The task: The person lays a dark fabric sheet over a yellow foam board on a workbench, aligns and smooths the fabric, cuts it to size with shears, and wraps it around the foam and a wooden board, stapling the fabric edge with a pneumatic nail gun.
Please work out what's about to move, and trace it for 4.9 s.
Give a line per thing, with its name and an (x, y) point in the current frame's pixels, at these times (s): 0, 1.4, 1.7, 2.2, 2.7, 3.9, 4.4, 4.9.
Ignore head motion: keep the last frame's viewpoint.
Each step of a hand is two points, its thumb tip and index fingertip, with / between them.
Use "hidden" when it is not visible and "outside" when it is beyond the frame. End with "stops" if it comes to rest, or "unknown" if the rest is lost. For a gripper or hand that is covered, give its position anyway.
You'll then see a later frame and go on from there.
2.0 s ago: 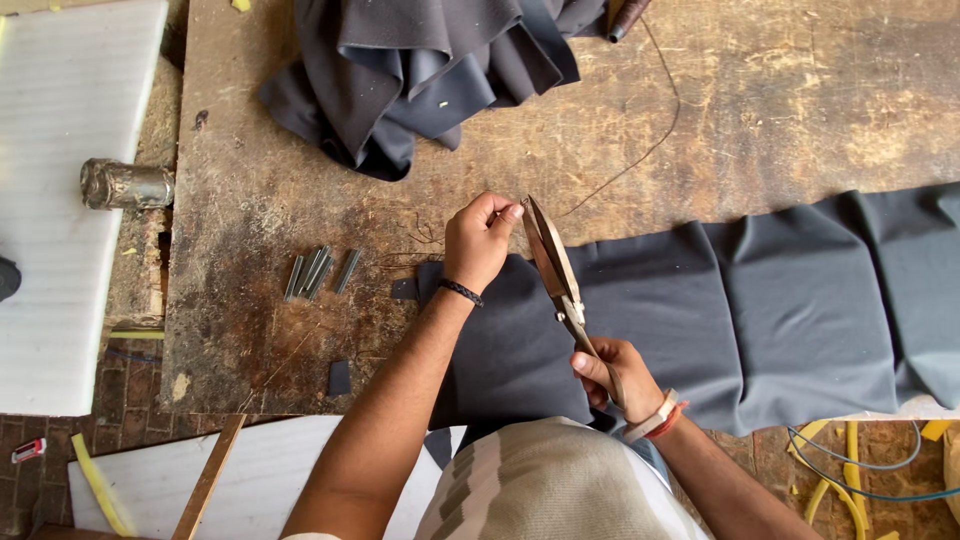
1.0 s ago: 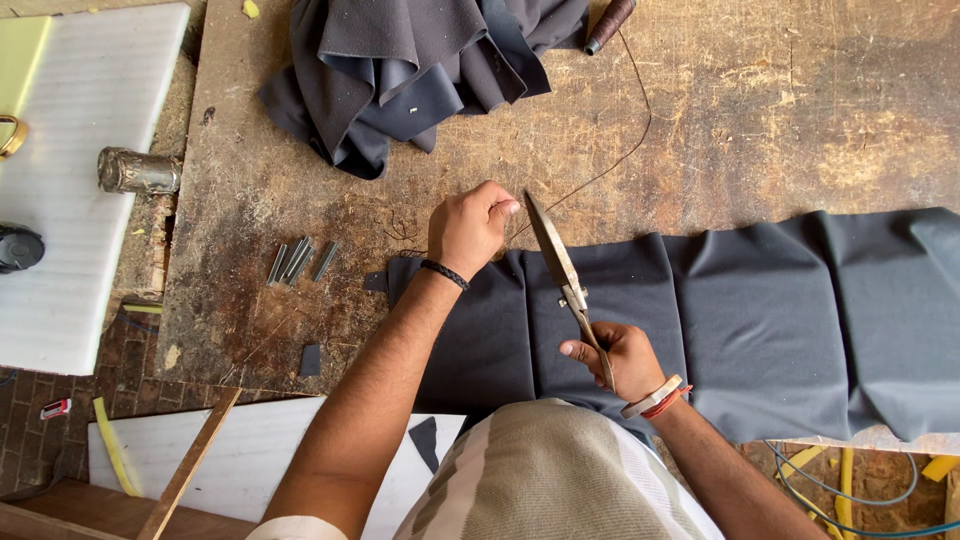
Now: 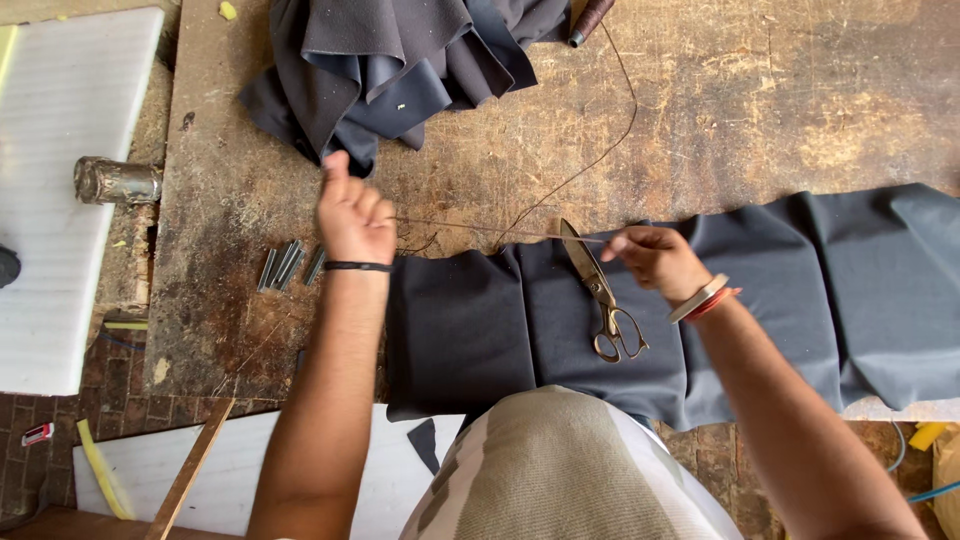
large metal shears: (603, 295) (616, 293) (607, 290) (575, 278) (591, 210) (590, 157) stops
brown thread lengths: (498, 229) (524, 205) (521, 183) (512, 168) (490, 213) (458, 244) (479, 262) (555, 232)
left hand: (324, 158)/(344, 145) (519, 194)/(527, 207) (514, 177)/(518, 180) (506, 164)/(511, 164) (484, 165)/(493, 169) (439, 192)/(447, 190) (501, 203)/(505, 203) (547, 233)/(547, 232)
right hand: (618, 241)/(610, 257) (612, 337)/(628, 328) (607, 341)/(611, 352) (601, 331)/(604, 358) (580, 257)/(590, 277) (460, 234)/(459, 220) (525, 184)/(528, 188) (590, 227)/(585, 228)

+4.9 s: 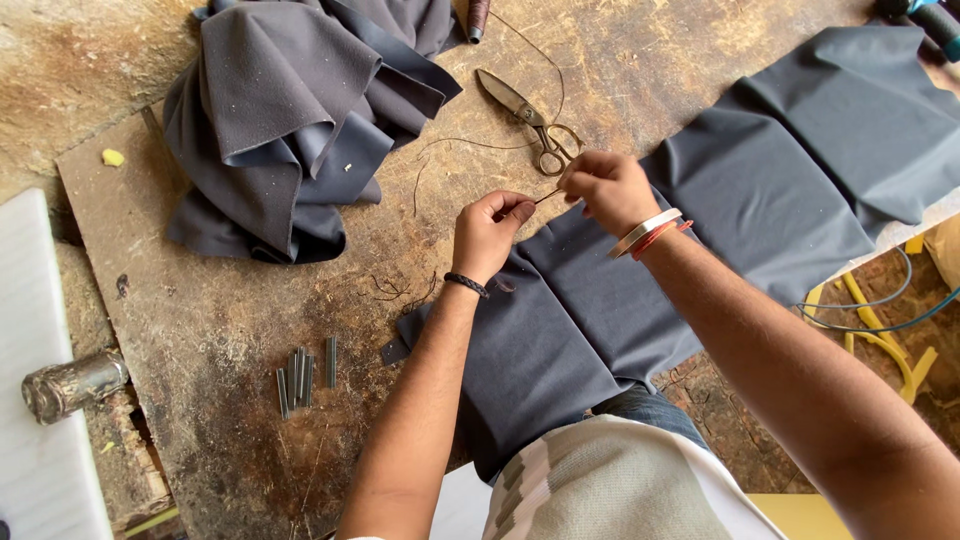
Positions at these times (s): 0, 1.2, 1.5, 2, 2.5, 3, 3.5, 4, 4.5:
brown thread lengths: (537, 201) (673, 261) (655, 263) (657, 245) hidden hidden hidden hidden hidden
left hand: (529, 206)/(528, 205) (629, 191)/(621, 188) (607, 196)/(600, 195) (584, 199)/(578, 180) (461, 214)/(455, 217) (593, 236)/(588, 229) (630, 178)/(625, 177) (712, 122)/(702, 123) (709, 126)/(702, 126)
right hand: (568, 180)/(563, 184) (728, 341)/(721, 326) (712, 343)/(701, 329) (740, 343)/(729, 329) (619, 294)/(610, 279) (606, 257)/(598, 214) (801, 229)/(801, 219) (828, 263)/(822, 254) (821, 267)/(812, 256)

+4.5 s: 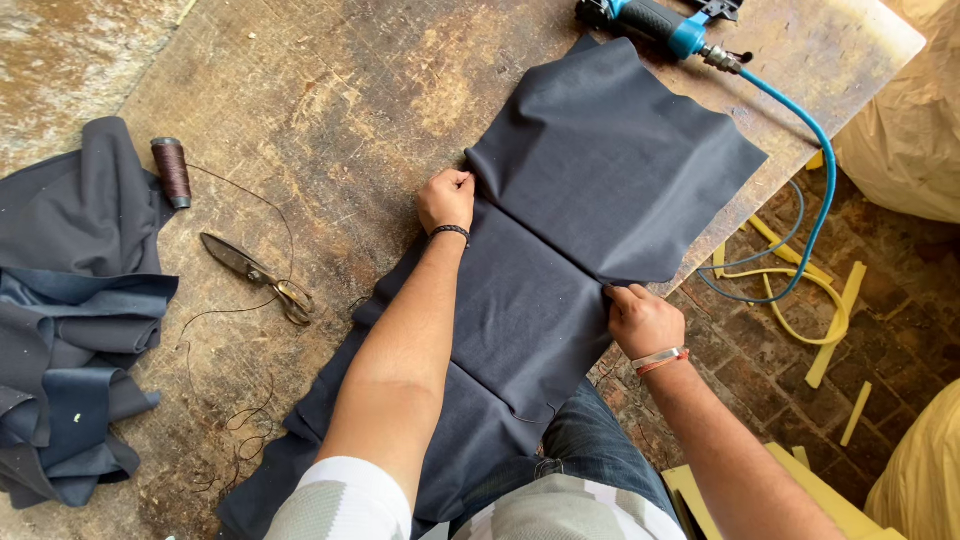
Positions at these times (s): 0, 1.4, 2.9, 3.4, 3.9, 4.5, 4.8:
wooden board covered in dark fabric: (480, 360) (480, 360) (480, 360) (480, 360) (464, 347) (449, 304) (478, 322)
left hand: (472, 174)/(467, 174) (345, 439)/(344, 428) (325, 372)/(320, 375) (319, 365)/(297, 356) (455, 357)/(447, 342) (431, 380)/(379, 370) (485, 404)/(421, 398)
right hand: (617, 299)/(608, 288) (344, 471)/(319, 439) (471, 498)/(458, 475) (512, 487)/(528, 486) (587, 367)/(599, 369) (523, 311)/(516, 297) (533, 298)/(526, 290)

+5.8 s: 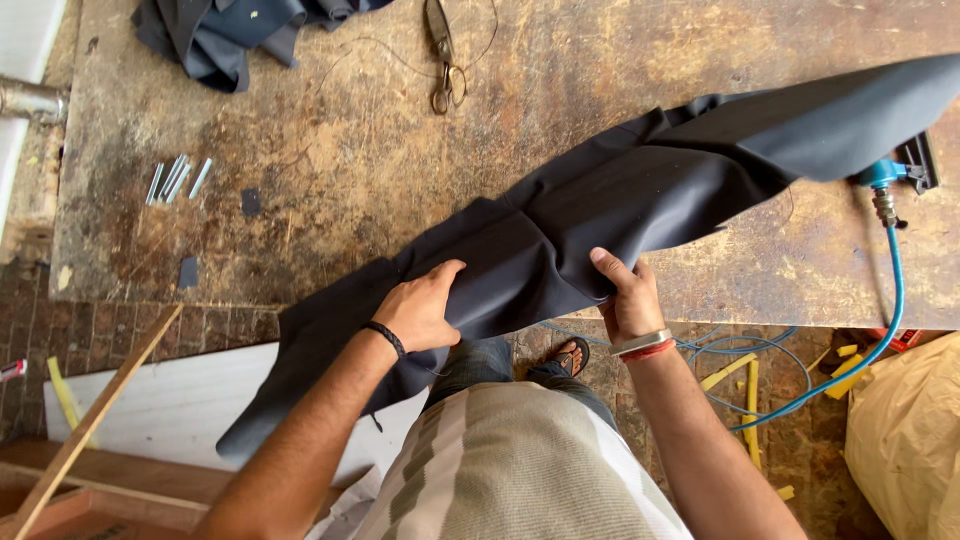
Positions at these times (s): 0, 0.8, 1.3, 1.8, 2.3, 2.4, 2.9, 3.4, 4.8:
wooden board covered in dark fabric: (562, 240) (591, 287) (599, 303) (595, 304) (613, 332) (628, 337) (579, 264) (536, 223) (542, 205)
blue pneumatic staple gun: (893, 165) (893, 165) (893, 165) (893, 165) (893, 165) (893, 165) (893, 165) (893, 165) (575, 270)
left hand: (450, 332)/(459, 264) (565, 317)/(572, 295) (594, 315)/(588, 312) (602, 334)/(591, 319) (577, 302)/(608, 275) (584, 296)/(613, 275) (558, 271)/(559, 211) (500, 231)/(503, 177) (505, 195)/(516, 174)
right hand: (597, 252)/(601, 239) (612, 307)/(630, 288) (645, 346)/(630, 366) (601, 331)/(597, 355) (624, 379)/(619, 414) (622, 381)/(618, 411) (562, 278)/(555, 296) (735, 208)/(769, 188) (541, 285)/(553, 280)

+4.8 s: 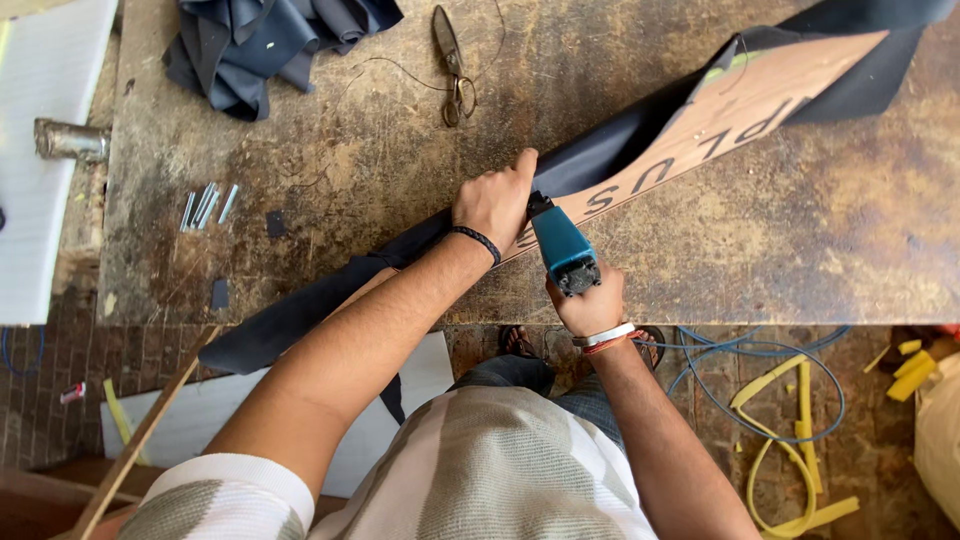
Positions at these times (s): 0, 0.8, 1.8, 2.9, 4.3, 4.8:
wooden board covered in dark fabric: (547, 195) (542, 211) (599, 258) (611, 212) (553, 218) (562, 206)
blue pneumatic staple gun: (564, 247) (720, 230) (842, 189) (842, 189) (842, 189) (800, 231)
left hand: (508, 187)/(517, 164) (510, 228)/(513, 179) (704, 210)/(721, 186) (651, 241)/(715, 182) (640, 156)/(634, 105) (636, 153)/(639, 101)
right hand: (551, 276)/(563, 271) (682, 256)/(710, 219) (741, 257)/(747, 243) (703, 222)/(696, 244) (630, 172)/(626, 182) (728, 285)/(788, 240)

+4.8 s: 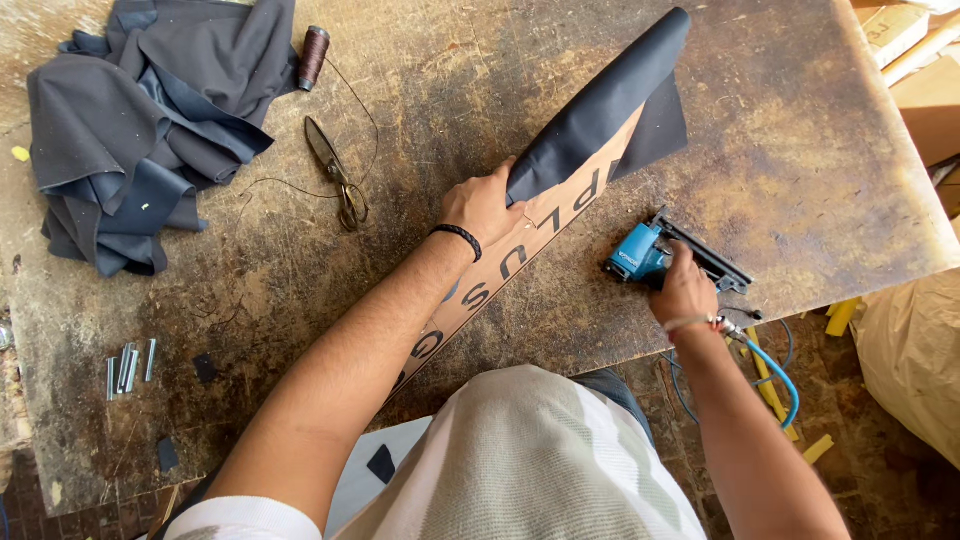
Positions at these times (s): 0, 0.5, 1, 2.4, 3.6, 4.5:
wooden board covered in dark fabric: (473, 270) (469, 272) (466, 279) (447, 301) (511, 176) (470, 239)
blue pneumatic staple gun: (667, 261) (578, 251) (579, 245) (595, 243) (599, 280) (599, 280)
left hand: (522, 207)/(512, 160) (504, 207)/(501, 161) (509, 213)/(500, 160) (509, 254)/(496, 186) (425, 297)/(441, 278) (452, 350)/(452, 340)
right hand: (642, 293)/(680, 240) (557, 278)/(560, 259) (557, 270)/(572, 271) (578, 268)/(597, 255) (468, 304)/(461, 301) (489, 383)/(488, 337)

